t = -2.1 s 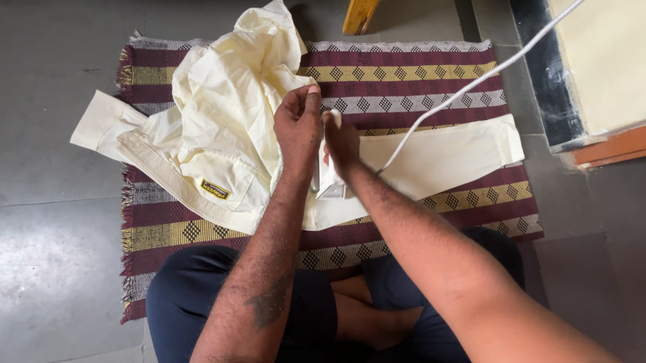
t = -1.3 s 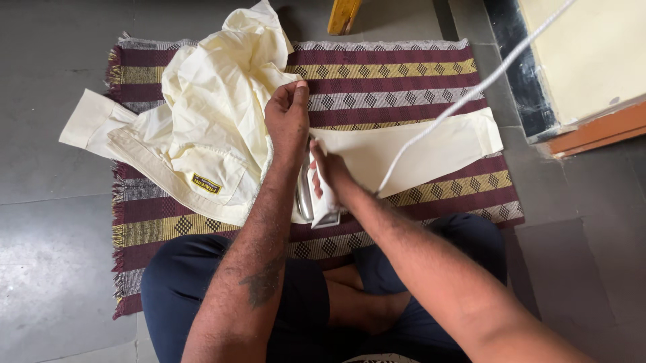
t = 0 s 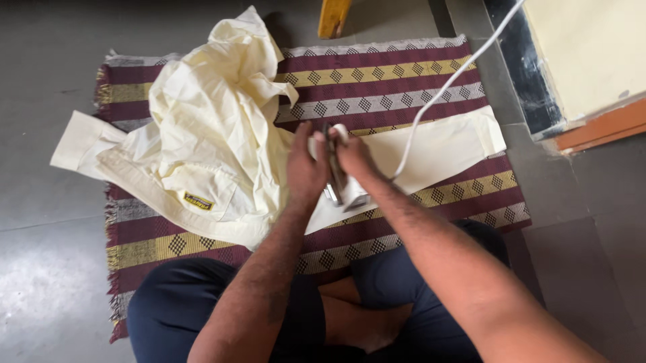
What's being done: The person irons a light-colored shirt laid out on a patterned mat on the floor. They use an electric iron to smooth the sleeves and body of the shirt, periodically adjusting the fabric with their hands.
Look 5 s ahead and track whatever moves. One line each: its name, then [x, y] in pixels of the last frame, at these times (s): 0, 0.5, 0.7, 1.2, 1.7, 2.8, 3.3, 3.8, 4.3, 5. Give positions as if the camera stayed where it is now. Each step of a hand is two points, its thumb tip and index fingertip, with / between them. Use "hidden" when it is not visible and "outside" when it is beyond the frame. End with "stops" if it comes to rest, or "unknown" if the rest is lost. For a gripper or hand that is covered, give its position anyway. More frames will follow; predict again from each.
white electric iron: [342, 171] [443, 145] [476, 142] [489, 134] [489, 129] [482, 128] [481, 128] [475, 115] [486, 134] [487, 140]
left hand: [322, 137]/[308, 124] [356, 180]/[338, 150] [385, 175]/[367, 144] [457, 148]/[438, 121] [375, 164]/[350, 134] [334, 183]/[308, 151] [333, 184]/[308, 152] [334, 184]/[308, 152] [334, 183]/[309, 153] [333, 189]/[304, 158]
right hand: [332, 127]/[336, 156] [443, 113]/[444, 127] [477, 111]/[484, 123] [486, 108]/[499, 113] [487, 105]/[509, 89] [480, 107]/[501, 99] [479, 106]/[499, 99] [474, 91]/[491, 87] [486, 108]/[500, 106] [486, 117]/[500, 115]

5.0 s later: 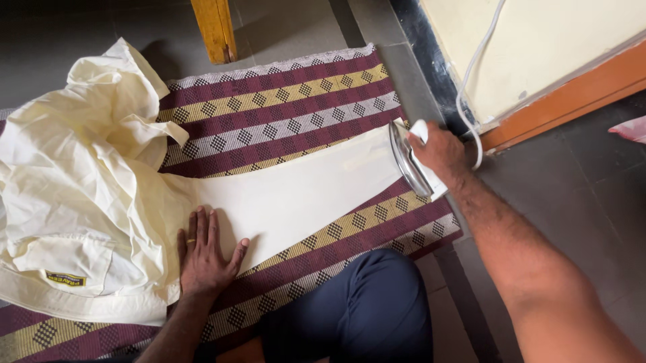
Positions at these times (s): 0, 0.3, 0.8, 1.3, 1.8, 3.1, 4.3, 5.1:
white electric iron: [416, 160] [403, 137] [404, 139] [425, 181] [406, 146] [302, 91] [327, 84] [327, 84]
cream long-sleeved shirt: [121, 205] [121, 205] [121, 205] [121, 205] [121, 205] [121, 205] [146, 209] [139, 213]
left hand: [246, 241]/[210, 210] [247, 243]/[211, 212] [246, 244]/[211, 213] [247, 243]/[211, 213] [249, 244]/[214, 213] [249, 245]/[214, 216] [258, 294]/[241, 255] [199, 263]/[193, 262]
right hand: [410, 137]/[426, 133] [398, 115]/[414, 109] [400, 115]/[415, 108] [419, 155]/[436, 150] [400, 124]/[418, 118] [310, 96]/[316, 97] [431, 178]/[428, 172] [456, 142]/[460, 138]

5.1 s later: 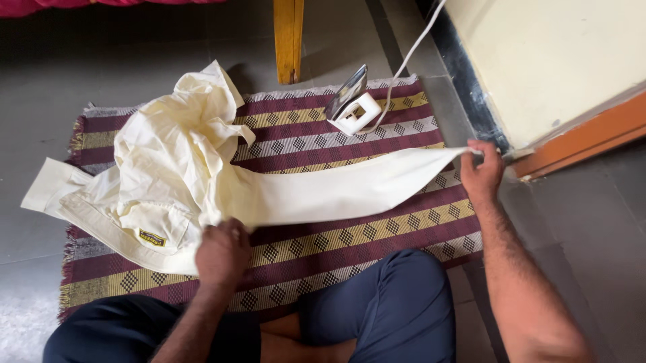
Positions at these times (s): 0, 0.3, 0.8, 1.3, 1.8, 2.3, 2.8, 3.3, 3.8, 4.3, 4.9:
white electric iron: [352, 105] [352, 105] [352, 105] [352, 105] [352, 105] [352, 105] [352, 105] [352, 105] [352, 105] [352, 105] [296, 124]
cream long-sleeved shirt: [200, 185] [204, 177] [156, 220] [212, 196] [222, 204] [205, 202] [208, 204] [194, 207] stops
left hand: [241, 230]/[237, 230] [106, 198]/[111, 204] outside [207, 148]/[203, 148] [231, 158]/[222, 144] [254, 233]/[260, 213] [269, 229]/[267, 219] [300, 199]/[292, 177] [322, 193]/[307, 167] [296, 205]/[275, 178] [295, 205]/[275, 179]
right hand: [468, 151]/[472, 147] [514, 112]/[518, 115] [600, 147]/[596, 153] [436, 147]/[440, 153] [433, 165]/[442, 177] [453, 175]/[445, 181] [446, 183]/[456, 179] [376, 171]/[383, 150] [363, 178]/[368, 153] [379, 161]/[397, 137] [317, 131]/[321, 139]

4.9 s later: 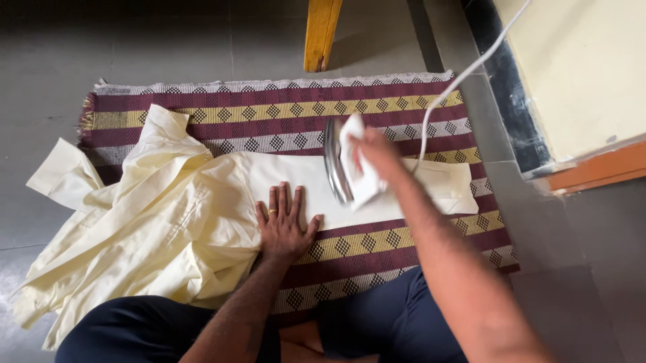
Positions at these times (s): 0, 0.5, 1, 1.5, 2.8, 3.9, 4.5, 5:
white electric iron: [349, 163] [343, 192] [252, 229] [228, 232] [209, 193] [209, 248] [192, 221] [189, 205]
cream long-sleeved shirt: [207, 215] [207, 215] [161, 210] [109, 239] [108, 236] [109, 240] [106, 239] [105, 236]
left hand: [318, 217]/[297, 185] [305, 206]/[288, 178] [236, 174]/[232, 167] [175, 163]/[179, 153] [179, 159]/[180, 150] [171, 157]/[175, 149] [168, 156]/[173, 147] [166, 154]/[171, 144]
right hand: [349, 136]/[352, 144] [333, 156]/[347, 160] [246, 190]/[268, 194] [233, 195]/[255, 196] [216, 152]/[235, 156] [220, 211]/[244, 213] [200, 179]/[227, 181] [198, 163]/[210, 165]

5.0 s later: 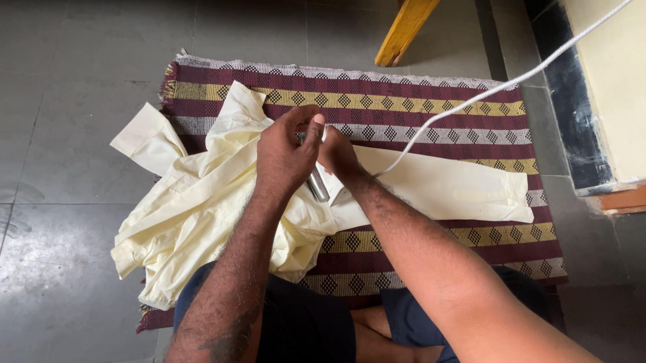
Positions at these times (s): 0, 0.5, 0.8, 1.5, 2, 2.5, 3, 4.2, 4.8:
white electric iron: [325, 171] [316, 118] [324, 136] [349, 220] [359, 182] [370, 160] [401, 205] [439, 209] [442, 180]
cream long-sleeved shirt: [242, 192] [248, 187] [248, 189] [255, 185] stops
left hand: [322, 120]/[316, 113] [330, 125]/[326, 116] [325, 126]/[320, 120] [320, 176]/[317, 149] [324, 193]/[316, 156] [321, 191]/[315, 156] [369, 206]/[366, 167] [375, 215]/[371, 170] [377, 215]/[372, 171]
right hand: [309, 136]/[311, 140] [305, 102]/[311, 116] [304, 110]/[306, 117] [341, 199]/[352, 204] [351, 153]/[365, 155] [364, 131]/[375, 135] [400, 178]/[408, 187] [436, 184]/[442, 192] [443, 153]/[449, 157]

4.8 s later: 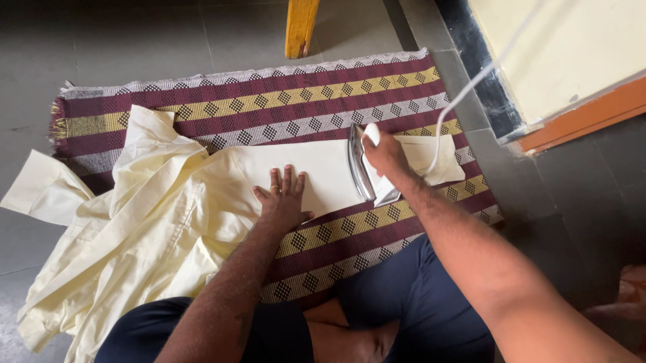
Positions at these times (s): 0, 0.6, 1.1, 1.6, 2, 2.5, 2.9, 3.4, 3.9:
white electric iron: [370, 165] [385, 160] [401, 172] [409, 145] [427, 168] [432, 162] [432, 163] [432, 162] [429, 155]
left hand: [315, 216]/[301, 172] [317, 214]/[304, 170] [323, 206]/[311, 164] [328, 210]/[313, 161] stops
right hand: [364, 140]/[373, 141] [379, 135]/[385, 139] [399, 144]/[408, 153] [407, 118]/[412, 127] [427, 140]/[436, 148] [431, 134]/[441, 142] [432, 135]/[439, 143] [432, 134]/[440, 144] [429, 128]/[430, 139]

